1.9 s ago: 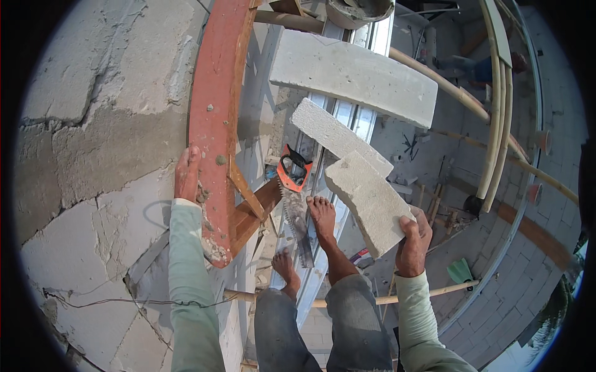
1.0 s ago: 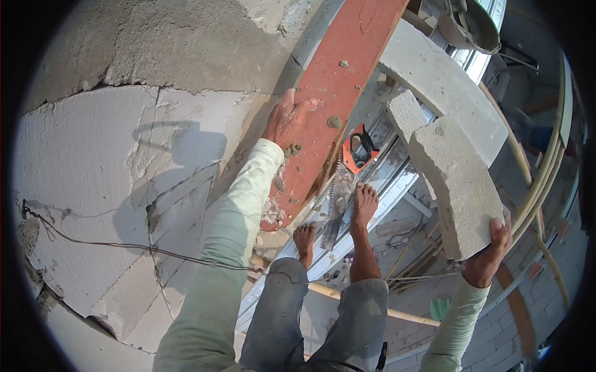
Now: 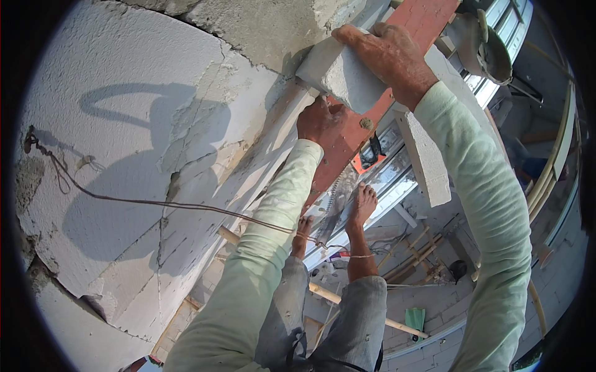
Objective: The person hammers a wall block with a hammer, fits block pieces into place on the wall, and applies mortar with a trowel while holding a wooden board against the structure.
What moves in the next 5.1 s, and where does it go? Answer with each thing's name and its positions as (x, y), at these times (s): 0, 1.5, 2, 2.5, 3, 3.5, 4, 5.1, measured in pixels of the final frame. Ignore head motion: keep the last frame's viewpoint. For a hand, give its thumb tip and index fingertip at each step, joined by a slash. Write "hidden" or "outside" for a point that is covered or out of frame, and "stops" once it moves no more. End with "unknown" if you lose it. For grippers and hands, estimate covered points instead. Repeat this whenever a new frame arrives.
short cut concrete block: (341, 73) (311, 71) (311, 71) (317, 69) stops
left hand: (353, 106)/(327, 103) (349, 112)/(337, 97) (332, 99)/(321, 104) (324, 101)/(310, 97) (312, 132)/(289, 110) (261, 216)/(250, 192) unknown
right hand: (359, 48)/(331, 29) (329, 47)/(335, 53) (347, 48)/(339, 53) (366, 63)/(365, 61) (422, 137)/(413, 132) (403, 251)/(405, 246) (380, 312)/(385, 306) (398, 352)/(403, 344)

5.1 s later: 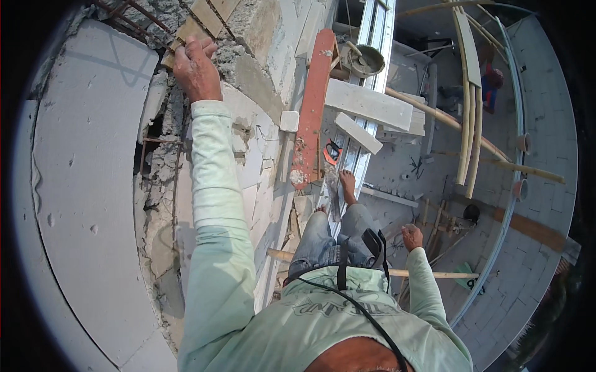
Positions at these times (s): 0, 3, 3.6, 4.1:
long narrow concrete block: (359, 133) (389, 142) (401, 143) (394, 116)
left hand: (203, 30)/(201, 36) (143, 76)/(136, 79) (155, 73)/(152, 73) (152, 78)/(143, 93)
right hand: (403, 225)/(406, 224) (393, 160)/(402, 150) (405, 160)/(415, 149) (402, 135)/(410, 122)

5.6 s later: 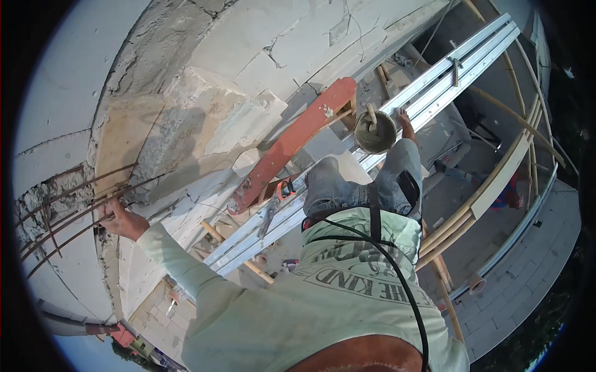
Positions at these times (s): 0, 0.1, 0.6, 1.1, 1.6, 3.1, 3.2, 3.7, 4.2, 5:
long narrow concrete block: hidden hidden (450, 154) (438, 94) (433, 94) (430, 89) (432, 88) (430, 88) (430, 88) (434, 91)
left hand: (109, 192)/(104, 196) (109, 192)/(101, 199) (93, 222)/(95, 218) (116, 255)/(117, 260) (303, 146)/(290, 149) (334, 100)/(316, 104) (341, 103)/(322, 106) (364, 104)/(347, 107) (372, 110)/(358, 112) (382, 124)/(368, 126)
right hand: (384, 255)/(391, 253) (398, 244)/(406, 240) (449, 166)/(462, 162) (442, 102)/(452, 99) (437, 104)/(445, 98) (433, 102)/(444, 93) (432, 101)/(444, 93) (432, 100)/(443, 94) (433, 100)/(443, 93) (438, 98)/(447, 93)

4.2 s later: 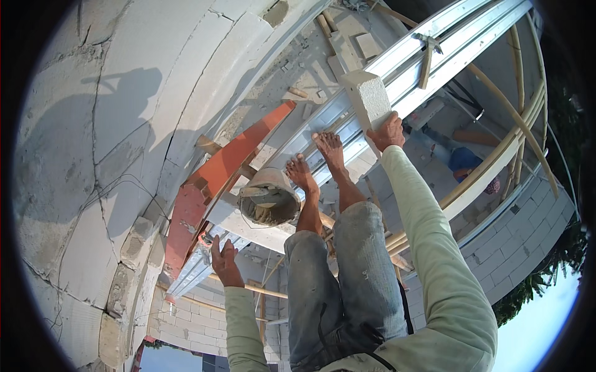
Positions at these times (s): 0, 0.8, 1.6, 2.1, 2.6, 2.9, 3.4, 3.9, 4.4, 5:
long narrow concrete block: (368, 102) (375, 111) (406, 86) (402, 85) (385, 85) stops
mortar trowel: (257, 193) (257, 193) (257, 193) (257, 193) (253, 200) (259, 209) (276, 197) (280, 195) (293, 167) (294, 167)
left hand: (229, 241)/(217, 232) (250, 251)/(238, 243) (272, 252)/(261, 246) (271, 251)/(263, 246) (302, 241)/(293, 234) (315, 237)/(301, 232) (318, 230)/(307, 226) (321, 228)/(316, 222) (309, 198)/(313, 187) (310, 198)/(315, 189)
right hand: (370, 130)/(393, 111) (380, 127)/(401, 110) (404, 103)/(427, 84) (353, 98)/(353, 76) (255, 188)/(246, 179) (261, 200)/(254, 194) (288, 199)/(286, 189) (294, 181)/(282, 179) (310, 145)/(297, 145) (317, 162)/(307, 152)

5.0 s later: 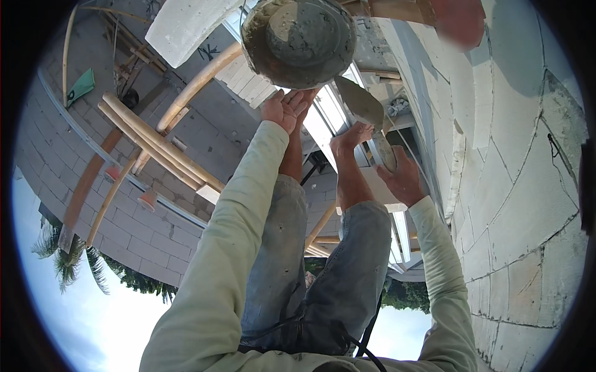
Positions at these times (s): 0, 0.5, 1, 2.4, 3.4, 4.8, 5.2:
mortar bucket: (298, 41) (298, 41) (298, 41) (308, 42) outside outside outside
mortar trowel: (368, 116) (349, 95) (376, 110) (420, 198) (417, 197) (478, 84) (489, 36)
left hand: (280, 90)/(284, 89) (280, 85)/(290, 79) (278, 86)/(289, 80) (274, 19)/(266, 7) outside unknown
right hand: (379, 161)/(389, 149) (367, 130)/(362, 130) (380, 147)/(388, 136) (407, 224)/(418, 219) (397, 224)/(409, 220) (457, 112)/(465, 108) (475, 62)/(487, 56)

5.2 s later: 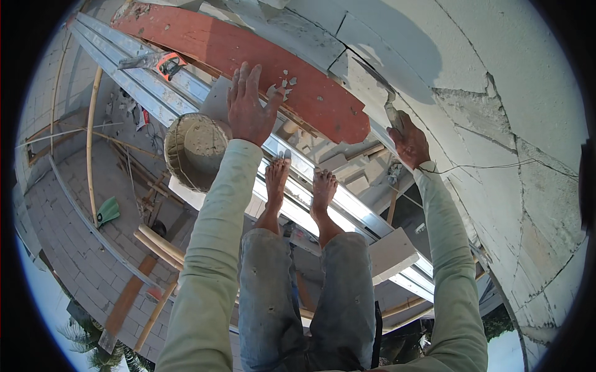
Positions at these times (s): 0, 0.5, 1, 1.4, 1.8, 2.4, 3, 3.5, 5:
mortar trowel: (388, 100) (361, 65) (344, 48) (327, 48) (325, 43) (327, 49) (334, 40) (328, 51) (323, 43)
left hand: (280, 89)/(257, 64) (285, 91)/(266, 64) (282, 89)/(273, 73) (281, 89)/(270, 74) (284, 91)/(273, 74) (281, 91)/(269, 77) (282, 90)/(272, 75) (286, 95)/(274, 81) (291, 97)/(276, 80)
right hand: (391, 128)/(399, 113) (377, 102)/(378, 81) (367, 88)/(365, 69) (353, 85)/(352, 65) (349, 78)/(343, 58) (350, 84)/(345, 65) (365, 77)/(363, 55) (355, 68)/(356, 51) (356, 68)/(356, 50)

